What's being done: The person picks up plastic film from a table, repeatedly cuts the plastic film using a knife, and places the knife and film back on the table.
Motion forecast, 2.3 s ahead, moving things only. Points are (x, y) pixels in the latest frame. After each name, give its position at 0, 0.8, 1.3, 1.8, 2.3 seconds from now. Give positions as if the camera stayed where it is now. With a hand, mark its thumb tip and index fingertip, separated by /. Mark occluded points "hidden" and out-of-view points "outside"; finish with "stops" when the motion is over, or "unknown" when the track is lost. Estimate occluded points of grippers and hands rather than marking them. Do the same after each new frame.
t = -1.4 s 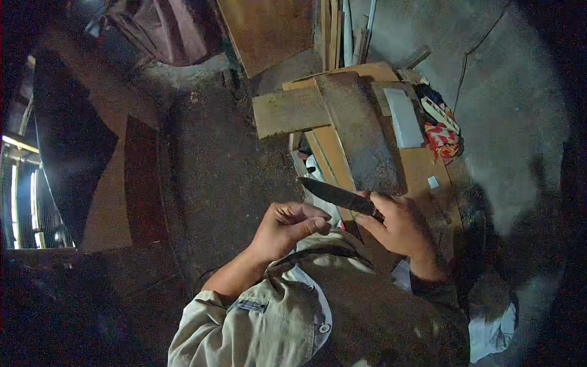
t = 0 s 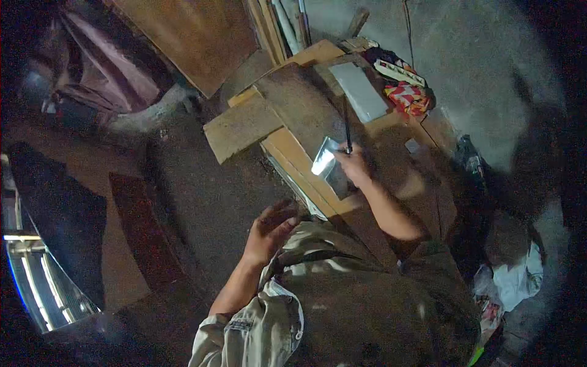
dark-bladed knife: (348, 131) (445, 190) (441, 185) (443, 179) (456, 202)
left hand: (294, 220)/(289, 204) (325, 199)/(320, 190) (340, 213)/(333, 193) (345, 225)/(345, 188) (336, 215)/(332, 195)
right hand: (334, 152)/(339, 148) (436, 200)/(437, 202) (433, 193)/(434, 195) (434, 186)/(436, 188) (460, 182)/(459, 185)

